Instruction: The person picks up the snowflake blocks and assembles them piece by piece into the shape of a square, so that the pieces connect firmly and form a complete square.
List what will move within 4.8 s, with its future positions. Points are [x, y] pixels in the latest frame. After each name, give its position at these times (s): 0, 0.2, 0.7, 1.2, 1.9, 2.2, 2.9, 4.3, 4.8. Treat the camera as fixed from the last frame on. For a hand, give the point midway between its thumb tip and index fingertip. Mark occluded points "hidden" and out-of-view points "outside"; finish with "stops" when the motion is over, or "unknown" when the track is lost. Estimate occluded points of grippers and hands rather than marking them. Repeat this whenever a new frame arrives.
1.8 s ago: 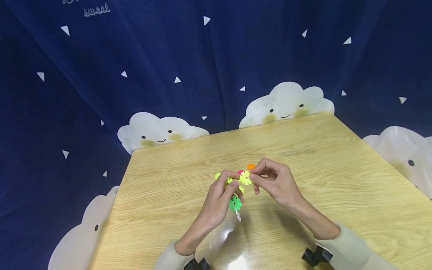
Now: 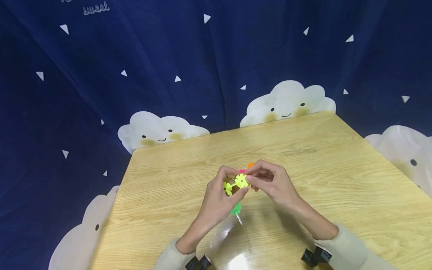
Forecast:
yellow snowflake block: [242, 181] [240, 181] [239, 180] [231, 179] [233, 179] [233, 179] [235, 178] [240, 183] [238, 183]
right hand: [249, 176] [254, 166] [257, 161] [255, 171] [253, 178] [255, 180] [252, 169] [256, 175] [250, 175]

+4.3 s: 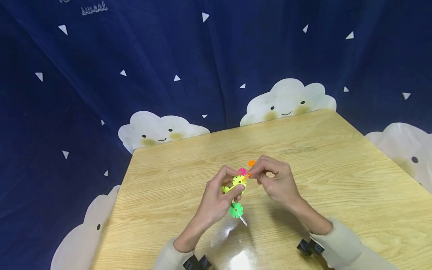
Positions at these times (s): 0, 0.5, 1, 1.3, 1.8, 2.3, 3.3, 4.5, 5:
chain of connected snowflake blocks: [229, 191] [229, 192] [235, 202] [232, 201] [227, 201] [227, 201] [220, 199] [226, 200] [228, 201]
orange snowflake block: [248, 176] [244, 176] [241, 177] [238, 174] [233, 174] [234, 175] [226, 173] [235, 173] [238, 176]
orange snowflake block: [252, 164] [252, 164] [252, 164] [252, 164] [252, 164] [252, 164] [258, 168] [245, 168] [244, 171]
left hand: [246, 182] [244, 181] [243, 176] [240, 175] [236, 175] [236, 176] [227, 174] [236, 174] [239, 177]
right hand: [256, 174] [249, 174] [243, 175] [244, 167] [249, 156] [254, 161] [257, 169] [246, 164] [244, 165]

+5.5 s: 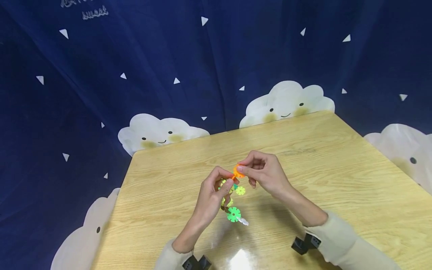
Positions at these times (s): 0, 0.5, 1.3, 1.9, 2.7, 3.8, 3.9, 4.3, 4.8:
chain of connected snowflake blocks: [225, 202] [228, 204] [212, 210] [201, 203] [197, 203] [196, 204] [196, 204] [198, 203] [202, 204]
orange snowflake block: [239, 171] [238, 172] [223, 178] [204, 172] [190, 172] [188, 173] [189, 173] [192, 173] [195, 172]
yellow snowflake block: [240, 191] [240, 191] [240, 191] [240, 191] [240, 191] [250, 192] [251, 194] [243, 187] [225, 172]
left hand: [236, 179] [236, 180] [224, 177] [206, 171] [191, 171] [187, 170] [188, 170] [192, 170] [198, 172]
right hand: [240, 169] [239, 170] [223, 176] [237, 164] [239, 187] [249, 194] [251, 194] [245, 185] [229, 170]

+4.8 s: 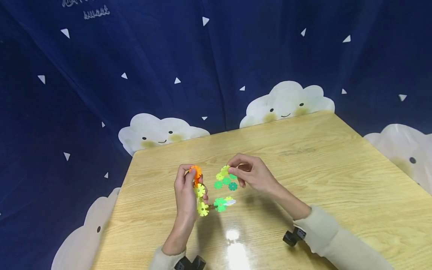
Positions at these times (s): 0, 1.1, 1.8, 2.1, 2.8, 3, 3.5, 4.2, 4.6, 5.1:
chain of connected snowflake blocks: [203, 203] [214, 204] [213, 204] [214, 204] [209, 207] [196, 203] [188, 202] stops
orange snowflake block: [196, 172] [210, 171] [209, 171] [210, 171] [199, 174] [181, 170] [173, 169] stops
yellow snowflake block: [226, 171] [218, 170] [216, 171] [213, 171] [212, 170] [193, 166] [183, 167] [184, 166] [182, 166] [185, 167]
left hand: [199, 171] [212, 171] [211, 169] [211, 168] [210, 167] [193, 165] [183, 166] stops
right hand: [229, 170] [225, 172] [221, 174] [220, 173] [219, 169] [226, 162] [233, 163] [229, 187] [229, 200] [233, 202]

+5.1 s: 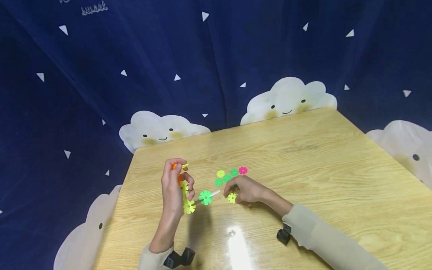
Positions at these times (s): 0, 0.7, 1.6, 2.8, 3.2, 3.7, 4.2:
chain of connected snowflake blocks: [188, 200] [196, 201] [213, 204] [217, 205] [220, 205] [215, 207] [200, 206]
orange snowflake block: [175, 167] [184, 166] [203, 168] [206, 169] [208, 171] [201, 178] [184, 177]
yellow snowflake block: [185, 166] [194, 166] [214, 168] hidden hidden hidden hidden
yellow snowflake block: [232, 198] [233, 180] [226, 163] [223, 167] [225, 167] [220, 168] [202, 171]
left hand: [185, 164] [194, 165] [214, 165] [217, 166] [220, 165] [218, 167] [202, 167]
right hand: [233, 200] [234, 182] [227, 161] [225, 166] [226, 165] [219, 170] [232, 159]

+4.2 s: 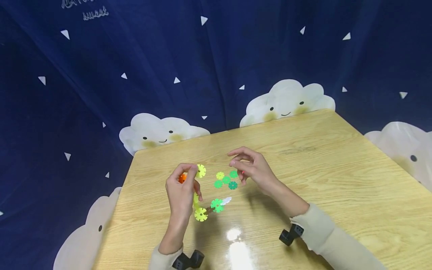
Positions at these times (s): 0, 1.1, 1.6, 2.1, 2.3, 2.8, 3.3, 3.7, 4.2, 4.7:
chain of connected snowflake blocks: [199, 207] [191, 205] [191, 206] [192, 206] [193, 207] [196, 207] [198, 207] [201, 208] [209, 210] [209, 211]
orange snowflake block: [183, 178] [173, 177] [174, 178] [175, 177] [177, 178] [180, 178] [181, 178] [186, 179] [195, 178] [196, 179]
yellow snowflake block: [200, 171] [191, 170] [191, 171] [193, 171] [195, 172] [197, 172] [199, 172] [203, 173] [213, 174] [214, 174]
dark green snowflake block: [233, 185] [233, 185] [233, 185] [233, 185] [233, 186] [235, 189] [230, 184] [228, 170] [225, 166] [223, 168]
left hand: [201, 168] [190, 168] [190, 169] [192, 169] [194, 170] [197, 169] [198, 169] [203, 171] [213, 172] [214, 172]
right hand: [230, 160] [236, 171] [233, 181] [233, 186] [233, 187] [235, 192] [228, 187] [226, 171] [223, 169] [221, 172]

